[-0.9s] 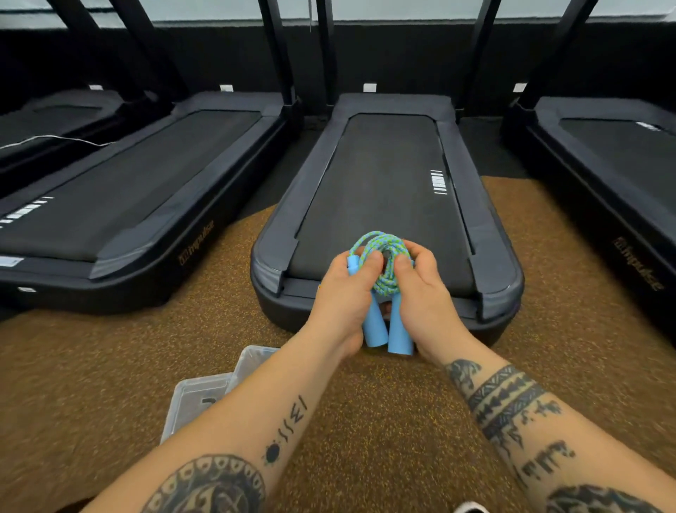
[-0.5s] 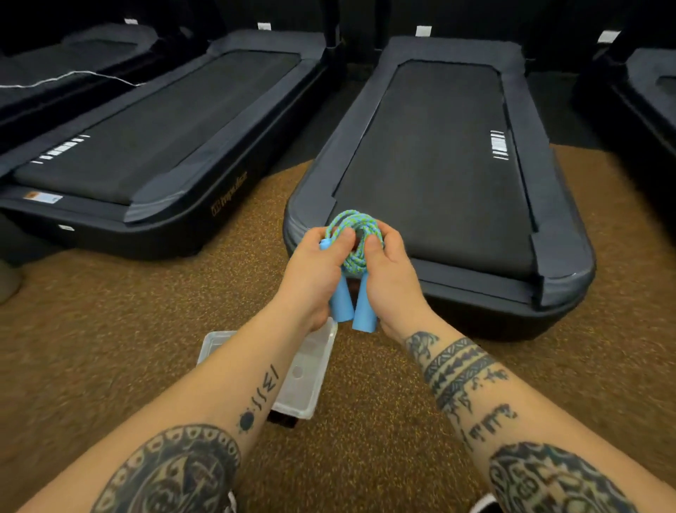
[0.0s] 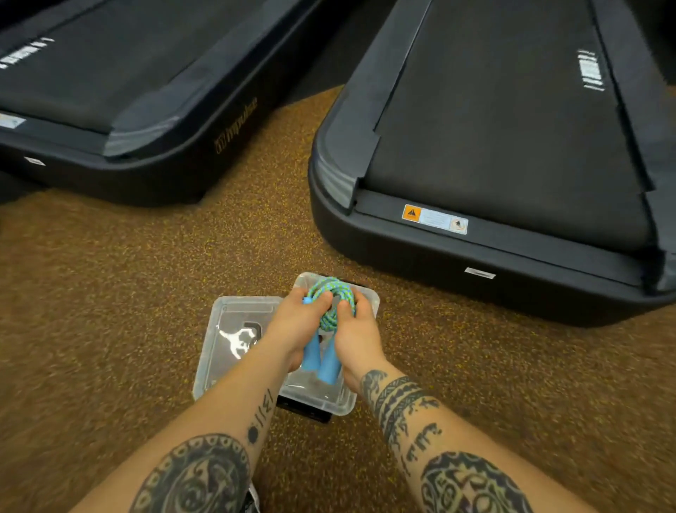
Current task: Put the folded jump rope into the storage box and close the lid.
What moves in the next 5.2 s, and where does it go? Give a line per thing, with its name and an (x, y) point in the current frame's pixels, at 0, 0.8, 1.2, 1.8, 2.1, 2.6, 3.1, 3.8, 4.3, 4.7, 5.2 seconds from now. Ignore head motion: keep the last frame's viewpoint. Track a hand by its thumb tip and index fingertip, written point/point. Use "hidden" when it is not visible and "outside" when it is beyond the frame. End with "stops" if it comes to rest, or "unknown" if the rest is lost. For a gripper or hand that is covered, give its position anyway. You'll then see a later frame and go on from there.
green jump rope with blue handles: (327, 323) (328, 337) (330, 339) (323, 340) stops
clear plastic lid with black handle: (237, 344) (237, 344) (237, 344) (237, 344) (237, 344) (237, 344) (232, 343) (226, 279) (312, 335) (318, 343) (318, 343)
left hand: (335, 293)/(330, 296) (334, 326)/(326, 319) (331, 325)/(314, 306) (281, 319)/(289, 312) (219, 350)/(220, 347) (233, 365)/(192, 373) (218, 360)/(195, 367) (189, 293)/(181, 289) (264, 331)/(263, 328) (275, 342)/(270, 338) (273, 347)/(268, 341)
right hand: (341, 300)/(344, 287) (331, 320)/(343, 318) (339, 309)/(340, 320) (344, 356)/(335, 350) (309, 359)/(304, 352) (276, 380)/(279, 366) (275, 383)/(276, 377) (317, 330)/(319, 319) (357, 341)/(372, 322) (360, 355)/(365, 342) (357, 359)/(362, 350)

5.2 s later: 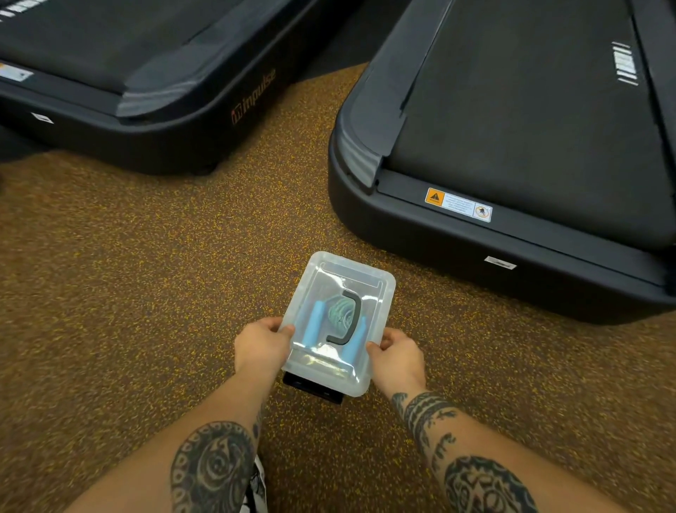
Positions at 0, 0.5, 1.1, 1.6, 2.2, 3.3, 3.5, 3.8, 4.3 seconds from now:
left hand: (287, 324)/(282, 318) (292, 326)/(282, 319) (284, 351)/(295, 366) (290, 352)/(294, 362) (284, 348)/(272, 324) (312, 363)/(298, 309) (335, 302)/(325, 271) (350, 275)/(340, 243) (348, 279)/(332, 244)
right hand: (372, 341)/(377, 333) (373, 342)/(378, 330) (371, 341)/(375, 349) (369, 342)/(373, 352) (322, 398)/(351, 330) (325, 385)/(352, 330) (341, 324)/(358, 312) (372, 266)/(383, 256) (365, 265)/(376, 272)

